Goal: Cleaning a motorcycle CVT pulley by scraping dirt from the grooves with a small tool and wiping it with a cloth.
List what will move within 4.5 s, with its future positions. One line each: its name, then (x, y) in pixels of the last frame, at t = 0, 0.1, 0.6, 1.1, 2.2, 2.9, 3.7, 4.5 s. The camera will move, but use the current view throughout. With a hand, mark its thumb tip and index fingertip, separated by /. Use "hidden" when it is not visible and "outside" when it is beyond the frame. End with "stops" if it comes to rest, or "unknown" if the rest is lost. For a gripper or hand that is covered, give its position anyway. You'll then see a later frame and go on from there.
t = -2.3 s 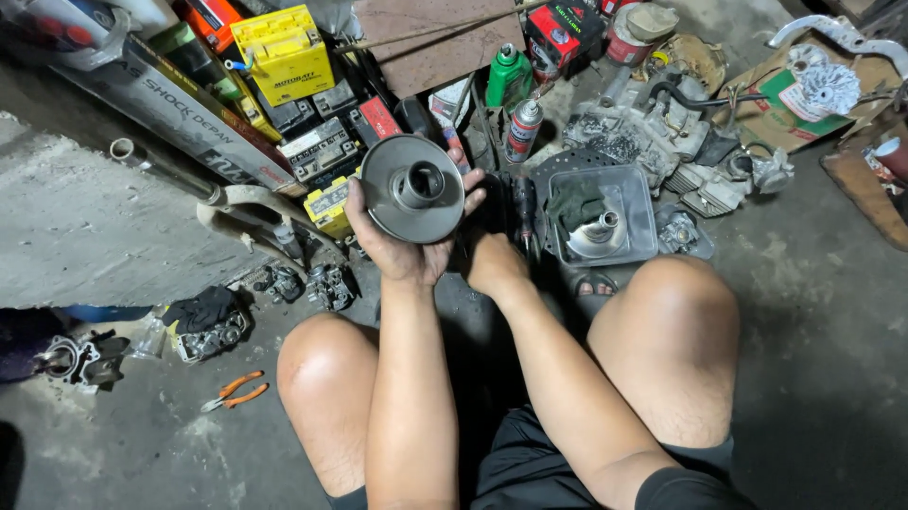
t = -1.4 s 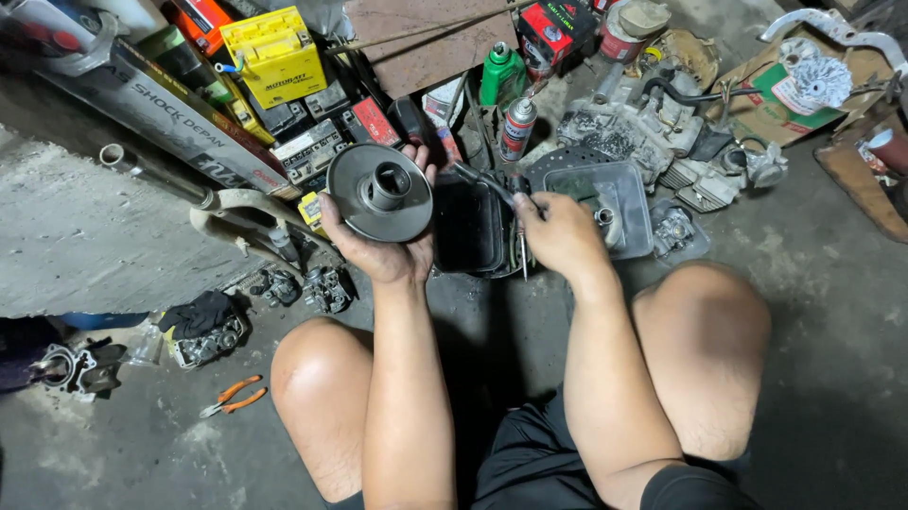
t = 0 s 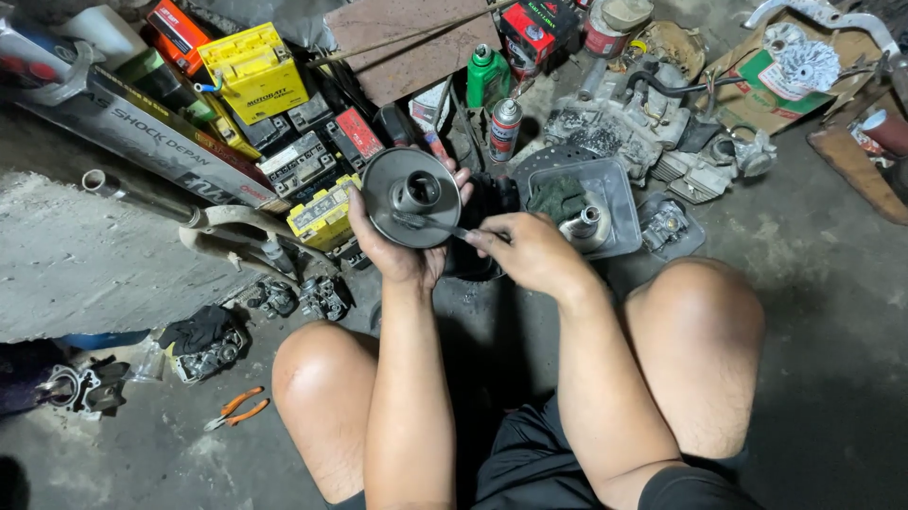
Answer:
round metal CVT pulley half: (411, 197) (405, 196) (438, 207) (443, 216) (444, 239) (440, 229) (417, 201) (416, 199)
small green-handled brush: (454, 229) (470, 227) (497, 191) (506, 194) (507, 217) (500, 206) (477, 226) (459, 243)
left hand: (341, 187)/(410, 144) (338, 187)/(403, 144) (385, 171)/(448, 165) (395, 164)/(467, 179) (424, 186)/(470, 207) (437, 193)/(445, 184) (385, 167)/(415, 158) (343, 196)/(384, 136)
right hand: (480, 238)/(479, 256) (498, 231)/(492, 249) (515, 199)/(515, 208) (525, 197)/(524, 212) (528, 224)/(540, 217) (519, 214)/(528, 215) (500, 230)/(512, 230) (488, 247)/(491, 253)

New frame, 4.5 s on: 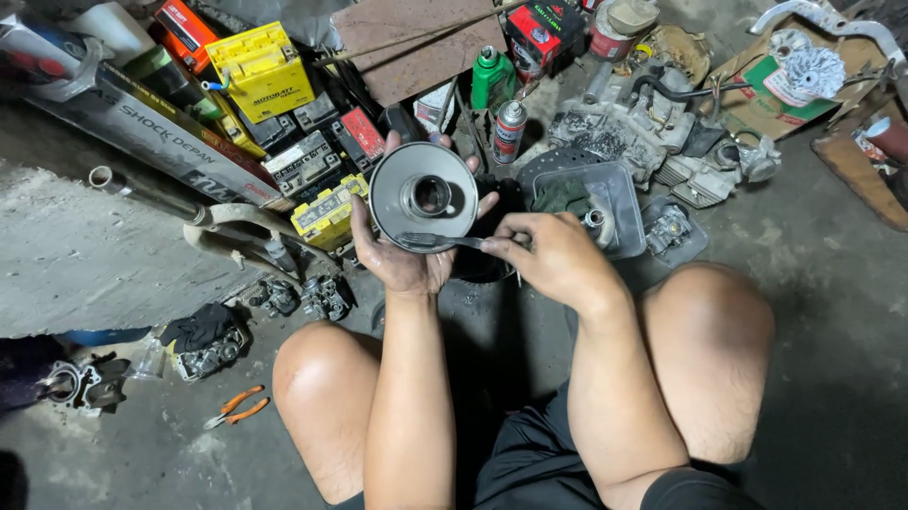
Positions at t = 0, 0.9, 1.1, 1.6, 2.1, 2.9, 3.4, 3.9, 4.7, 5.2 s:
round metal CVT pulley half: (423, 197) (405, 192) (402, 193) (429, 200) (400, 196) (392, 194) (390, 194) (412, 181) (428, 196) (435, 190)
small green-handled brush: (465, 242) (460, 227) (484, 216) (492, 186) (465, 243) (462, 244) (496, 191) (473, 266) (482, 264) (482, 264)
left hand: (349, 194)/(391, 133) (342, 197)/(361, 137) (341, 198)/(360, 138) (375, 182)/(408, 132) (348, 200)/(359, 139) (340, 194)/(358, 151) (344, 184)/(359, 148) (425, 173)/(406, 146) (346, 186)/(416, 128) (357, 185)/(418, 127)
right hand: (495, 247)/(497, 252) (487, 235)/(490, 239) (510, 226)/(516, 231) (511, 197)/(522, 203) (493, 249)/(496, 268) (484, 251)/(489, 268) (520, 210)/(524, 213) (485, 272)/(488, 270) (503, 231)/(514, 208) (504, 175)/(504, 172)

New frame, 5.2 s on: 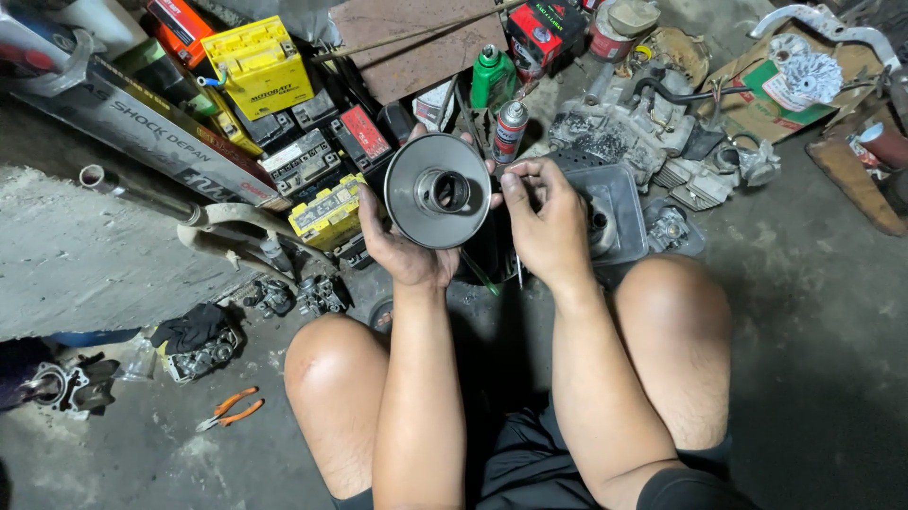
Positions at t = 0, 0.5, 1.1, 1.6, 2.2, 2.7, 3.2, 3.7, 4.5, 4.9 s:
round metal CVT pulley half: (438, 191) (445, 183) (484, 168) (495, 170) (481, 172) (544, 160) (632, 159) (678, 159) (674, 153) (659, 141)
dark green cloth: (569, 196) (569, 196) (569, 196) (569, 196) (569, 196) (588, 190) (603, 185) (615, 181) (690, 115) (708, 163)
left hand: (360, 185)/(422, 126) (383, 168)/(424, 126) (384, 160)/(415, 137) (398, 170)/(423, 153) (411, 164)/(422, 186) (509, 175)/(485, 165) (571, 201)/(560, 174) (580, 170)/(574, 168) (564, 113)/(558, 101) (700, 205)/(721, 176)
right hand: (509, 177)/(508, 173) (470, 199)/(482, 164) (499, 181)/(488, 165) (496, 180)/(477, 170) (501, 182)/(477, 176) (557, 175)/(537, 165) (650, 171)/(632, 157) (695, 174)/(679, 159) (679, 168)/(666, 149) (668, 164)/(653, 139)

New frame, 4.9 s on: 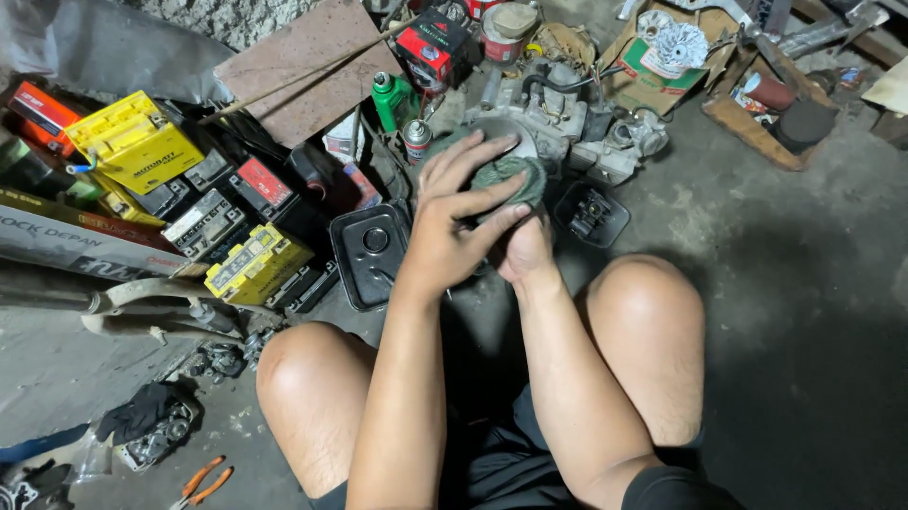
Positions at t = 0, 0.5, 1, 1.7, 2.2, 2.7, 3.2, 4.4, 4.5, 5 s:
round metal CVT pulley half: (504, 153) (483, 202) (504, 171) (483, 204) (476, 193) (500, 158) (508, 160) (317, 254) (308, 257) (259, 266)
small green-handled brush: (390, 279) (390, 279) (390, 279) (390, 279) (390, 279) (390, 279) (390, 279) (390, 279) (390, 279) (391, 307)
dark green cloth: (499, 178) (457, 146) (424, 187) (420, 192) (398, 171) (419, 162) (448, 182) hidden hidden (321, 258)
left hand: (528, 212)/(532, 183) (460, 154)/(463, 118) (439, 196)/(439, 157) (466, 194)/(459, 145) (409, 177)/(407, 144) (429, 176)/(416, 152) (468, 184)/(474, 187) (232, 250)/(322, 190) (223, 257)/(310, 192) (170, 292)/(240, 206)
right hand: (516, 173)/(499, 152) (507, 205)/(495, 188) (521, 214)/(511, 196) (516, 230)/(510, 212) (546, 236)/(542, 216) (493, 191)/(489, 164) (514, 181)/(516, 157) (379, 215)/(373, 188) (374, 217)/(370, 192) (383, 297)/(388, 290)

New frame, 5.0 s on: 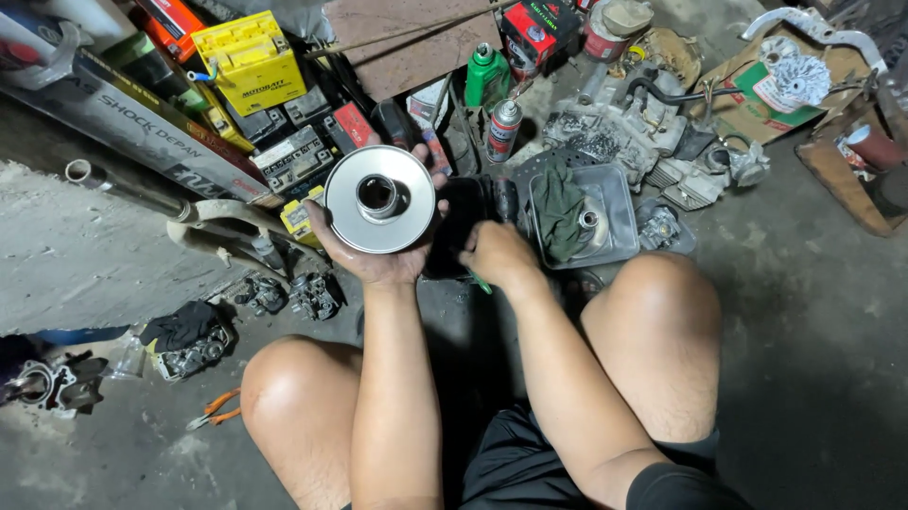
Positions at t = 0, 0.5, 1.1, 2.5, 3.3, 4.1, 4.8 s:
round metal CVT pulley half: (380, 200) (376, 199) (372, 200) (388, 197) (431, 214) (459, 260) (438, 226)
small green-handled brush: (472, 271) (467, 256) (484, 225) (473, 215) (499, 193) (514, 230) (513, 219)
left hand: (303, 205)/(374, 137) (303, 205)/(369, 135) (306, 216)/(363, 146) (329, 199)/(360, 144) (359, 187)/(447, 153) (410, 195)/(488, 233) (389, 187)/(456, 179)
right hand: (466, 258)/(470, 254) (485, 261)/(484, 256) (497, 228)/(493, 233) (493, 229)/(485, 224) (513, 207)/(512, 200) (531, 235)/(537, 228) (537, 229)/(540, 221)

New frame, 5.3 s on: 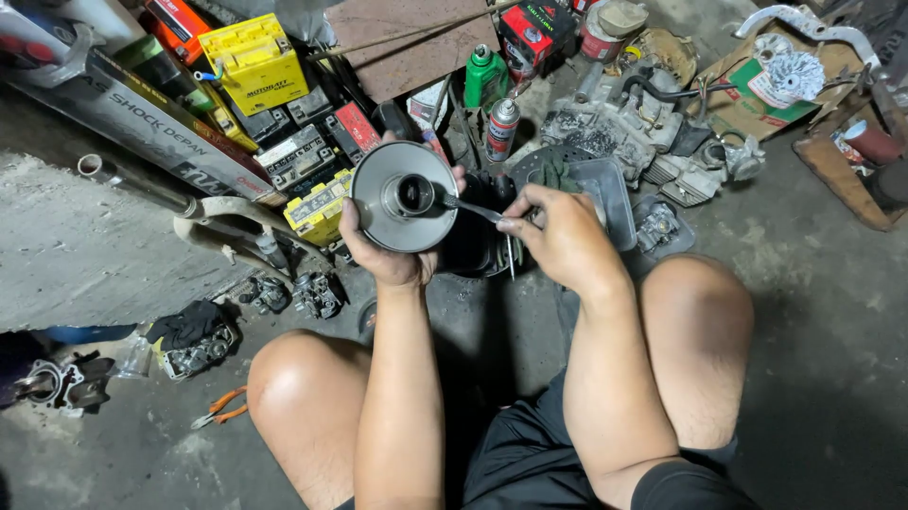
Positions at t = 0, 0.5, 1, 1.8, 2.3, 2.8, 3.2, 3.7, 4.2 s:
round metal CVT pulley half: (406, 197) (400, 192) (403, 192) (430, 200) (391, 189) (388, 186) (392, 190) stops
small green-handled brush: (485, 214) (453, 241) (446, 241) (491, 180) (474, 221) (475, 238) (462, 289) (466, 291) (469, 285)
left hand: (343, 199)/(387, 137) (348, 205)/(376, 137) (350, 207)/(380, 135) (370, 188)/(433, 136) (346, 196)/(366, 145) (349, 195)/(362, 144) (326, 205)/(365, 127) (326, 204)/(373, 126) (327, 202)/(374, 128)
right hand: (510, 230)/(510, 223) (478, 252)/(477, 243) (472, 252)/(471, 244) (504, 191)/(521, 192) (497, 235)/(499, 229) (482, 249)/(478, 232) (462, 270)/(467, 267) (466, 270)/(474, 272) (476, 271)/(482, 284)

